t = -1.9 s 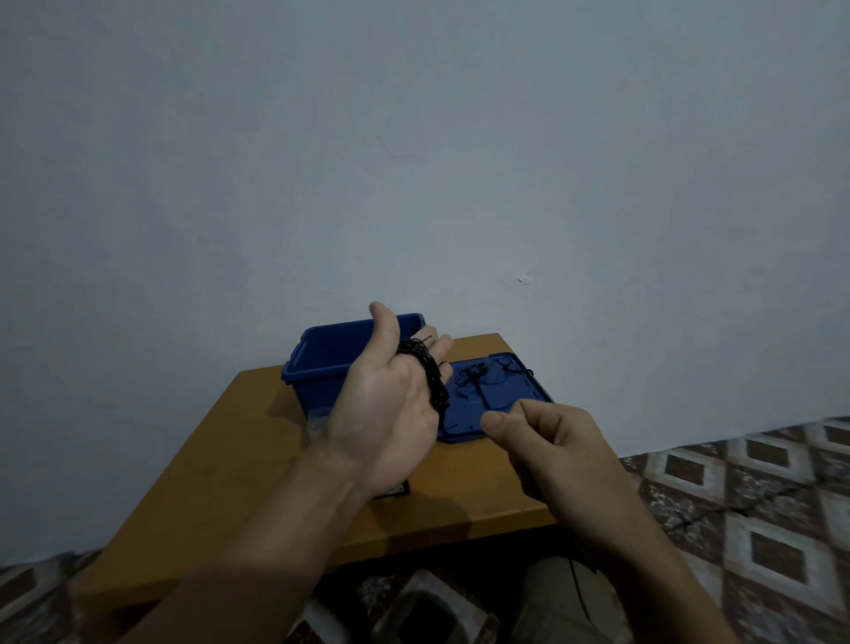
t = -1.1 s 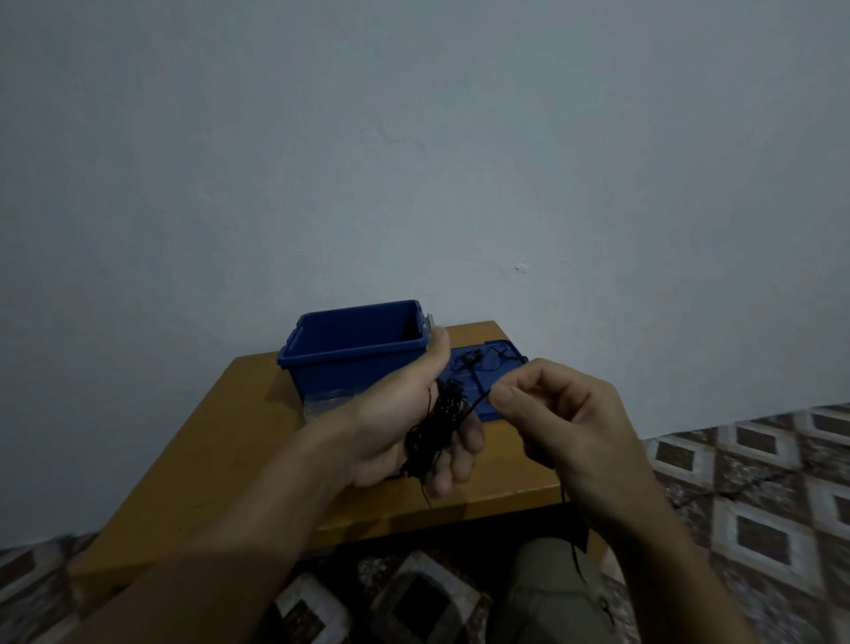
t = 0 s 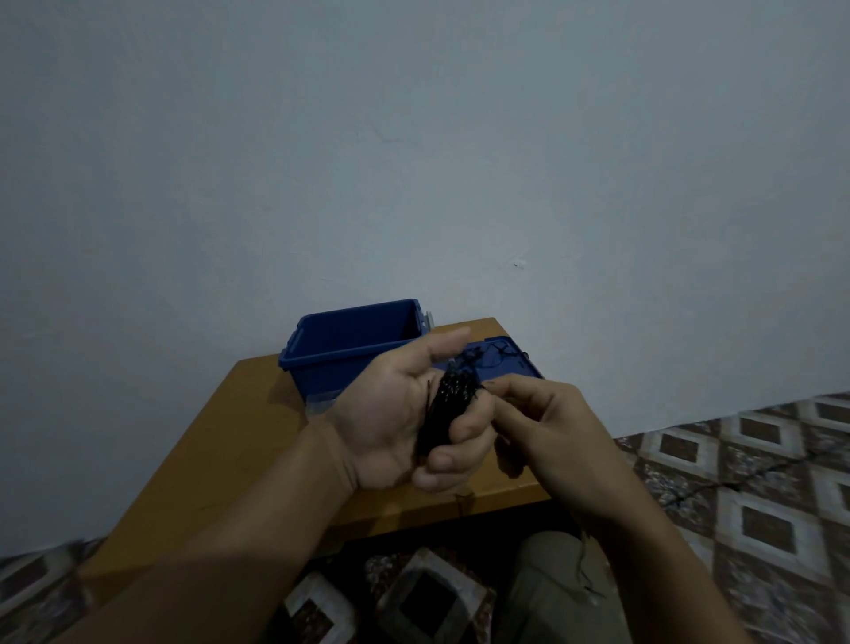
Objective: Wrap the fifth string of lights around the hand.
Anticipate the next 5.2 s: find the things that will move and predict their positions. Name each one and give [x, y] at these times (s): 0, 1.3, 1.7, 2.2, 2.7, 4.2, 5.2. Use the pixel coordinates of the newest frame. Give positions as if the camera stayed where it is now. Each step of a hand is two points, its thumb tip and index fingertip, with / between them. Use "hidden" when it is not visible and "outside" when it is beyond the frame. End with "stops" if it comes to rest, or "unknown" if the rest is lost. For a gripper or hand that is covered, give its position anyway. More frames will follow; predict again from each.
black string of lights: [448, 406] [427, 334] [436, 342] [443, 364] [428, 402] [428, 397] [437, 411]
left hand: [473, 337]/[461, 437] [371, 260]/[445, 291] [378, 261]/[444, 309] [431, 272]/[513, 346] [454, 301]/[479, 434] [443, 306]/[454, 445] [472, 328]/[489, 458]
right hand: [482, 391]/[465, 410] [465, 407]/[453, 433] [463, 400]/[490, 438] [488, 387]/[502, 420] [486, 378]/[504, 420] [478, 399]/[451, 391] [460, 407]/[445, 379]

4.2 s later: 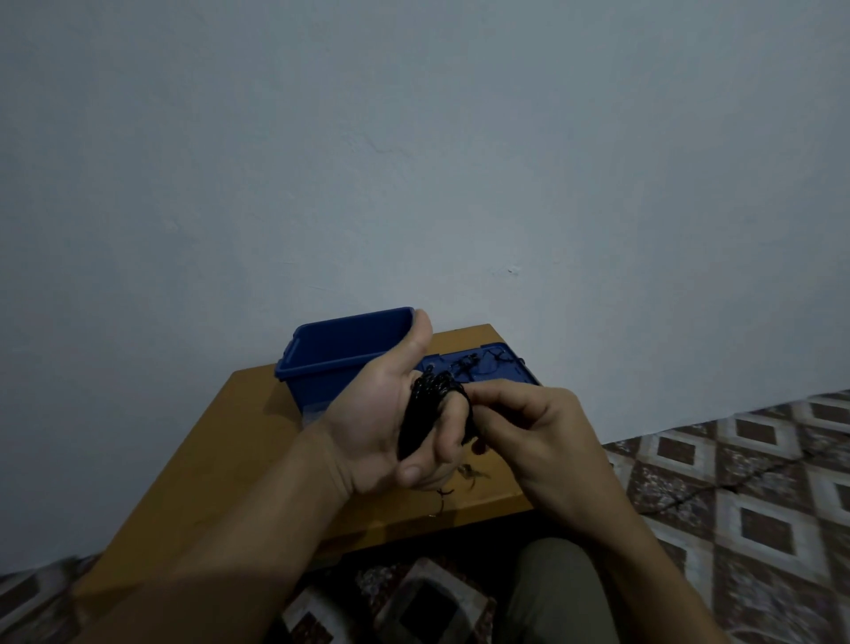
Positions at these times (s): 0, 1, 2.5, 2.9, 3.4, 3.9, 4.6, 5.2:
black string of lights: [424, 408] [433, 421] [429, 422] [448, 410] [441, 412] [443, 410] [444, 418] [448, 416]
left hand: [437, 317]/[450, 456] [465, 337]/[485, 468] [466, 365]/[470, 449] [464, 340]/[456, 410] [425, 404]/[441, 403] [434, 383]/[442, 357] [434, 389]/[445, 396] [434, 393]/[441, 394]
right hand: [473, 408]/[446, 401] [456, 416]/[440, 389] [468, 414]/[443, 407] [463, 403]/[443, 391] [472, 406]/[454, 386] [469, 409]/[453, 388] [461, 425]/[445, 401] [469, 423]/[455, 414]

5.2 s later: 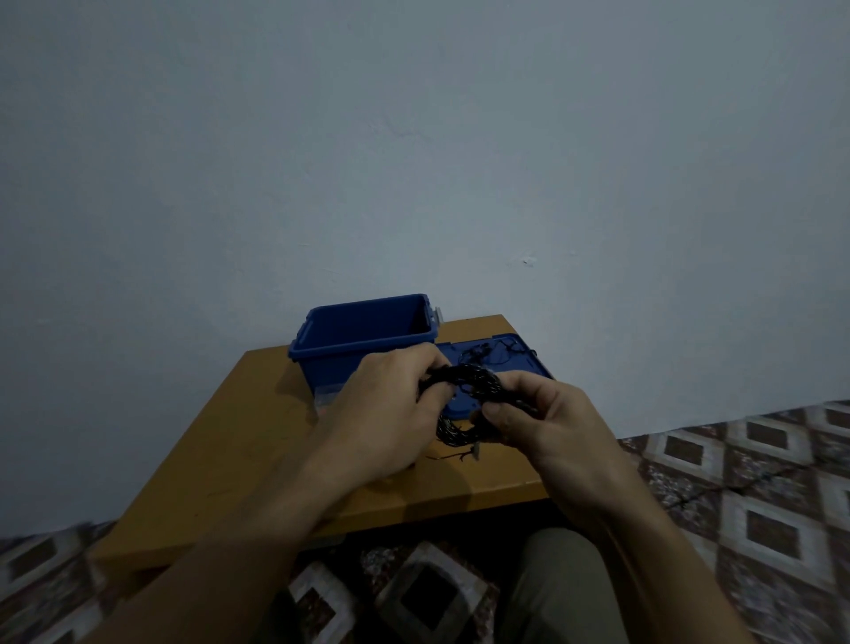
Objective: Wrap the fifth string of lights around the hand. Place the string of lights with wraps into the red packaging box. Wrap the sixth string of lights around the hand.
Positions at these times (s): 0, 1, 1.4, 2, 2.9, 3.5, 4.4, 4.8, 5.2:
black string of lights: [465, 401] [397, 446] [349, 405] [353, 416] [347, 423] [355, 426] stops
black string of lights: [489, 351] [489, 351] [489, 351] [489, 351] [489, 351] [489, 351] [490, 354] [501, 352] [507, 332]
left hand: [452, 378]/[458, 379] [381, 430]/[388, 430] [332, 400]/[337, 395] [339, 416]/[330, 413] [339, 423]/[346, 414] [315, 413]/[323, 395] [471, 327]/[471, 327] [477, 357]/[474, 353] [481, 334]/[479, 332]
right hand: [486, 409]/[472, 399] [426, 451]/[410, 443] [375, 399]/[358, 395] [374, 404]/[359, 400] [360, 416]/[357, 418] [380, 393]/[368, 392] [516, 333]/[507, 329] [507, 344]/[500, 344] [523, 320]/[520, 326]

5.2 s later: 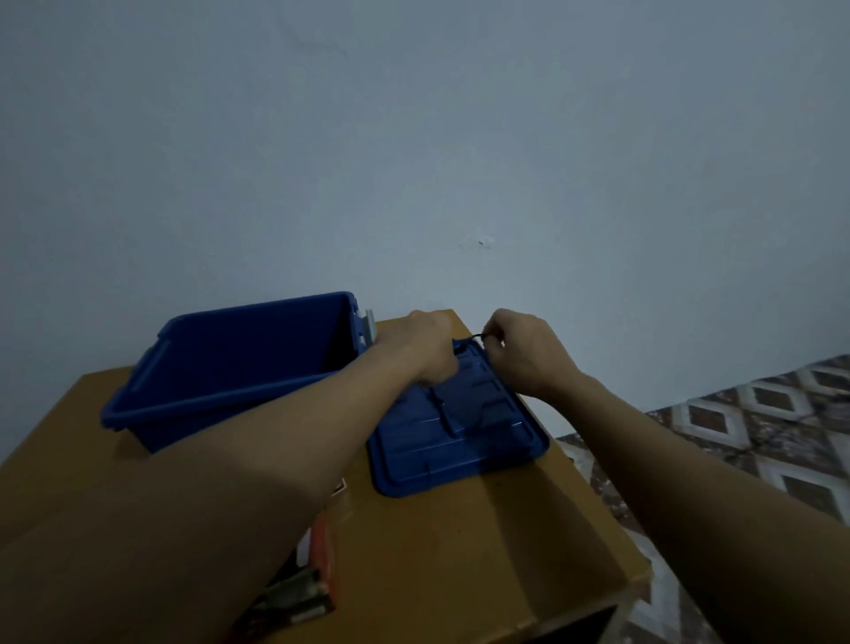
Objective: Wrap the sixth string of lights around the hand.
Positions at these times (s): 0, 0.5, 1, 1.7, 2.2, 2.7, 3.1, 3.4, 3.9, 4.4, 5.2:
black string of lights: [465, 343] [496, 404] outside outside outside outside outside outside outside outside outside
left hand: [433, 357]/[432, 359] [461, 412]/[458, 413] outside/[390, 639] outside outside outside outside unknown
right hand: [493, 335]/[487, 342] [583, 396]/[574, 415] outside outside outside [727, 625]/outside [737, 587]/outside outside outside outside outside

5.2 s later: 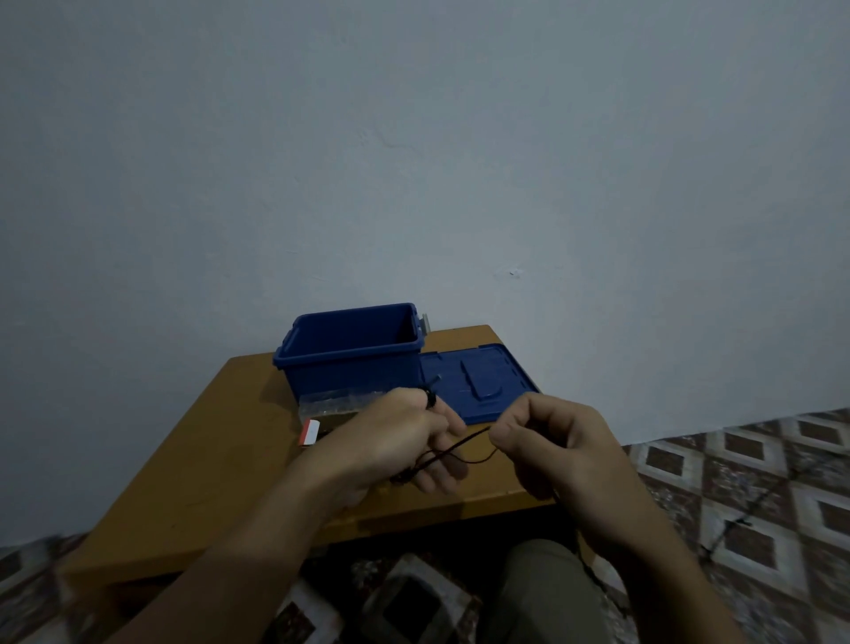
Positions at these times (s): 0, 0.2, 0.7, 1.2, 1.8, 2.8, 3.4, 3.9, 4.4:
black string of lights: [432, 454] [447, 451] [456, 433] [471, 423] [444, 400] [420, 410] [464, 456] [462, 438] [448, 403]
left hand: [439, 423]/[462, 434] [480, 416]/[487, 484] [484, 372]/[448, 457] [493, 467]/[523, 491] [435, 321]/[509, 324] [430, 330]/[475, 342] [500, 405]/[467, 488] [487, 381]/[457, 473] [432, 303]/[543, 363]
right hand: [488, 424]/[505, 452] [498, 415]/[495, 432] [491, 408]/[477, 414] [491, 415]/[483, 396] [463, 453]/[456, 463] [487, 441]/[512, 449] [490, 431]/[500, 453] [496, 417]/[493, 443] [495, 420]/[482, 411]

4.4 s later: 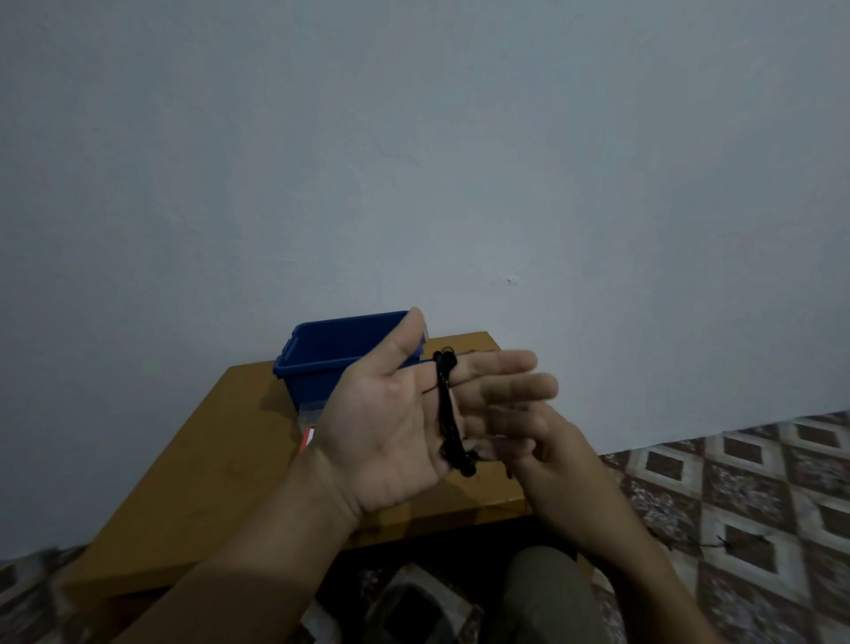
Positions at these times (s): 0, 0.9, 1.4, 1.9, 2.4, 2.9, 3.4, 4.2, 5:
black string of lights: [448, 412] [430, 376] [421, 371] [438, 426] [445, 459] [458, 439] [445, 402] [454, 391] [440, 361]
left hand: [431, 314]/[540, 371] [437, 361]/[431, 308] [396, 298]/[416, 313] [440, 334]/[474, 400] [488, 363]/[497, 500] [495, 372]/[439, 467] [456, 331]/[446, 441] [419, 290]/[529, 355] [393, 282]/[431, 306]
right hand: [494, 427]/[481, 419] [474, 458]/[465, 474] [478, 444]/[505, 490] [520, 402]/[541, 451] [517, 411]/[504, 430] [500, 417]/[484, 430] [494, 419]/[473, 414] [488, 429]/[476, 453] [486, 438]/[496, 471]

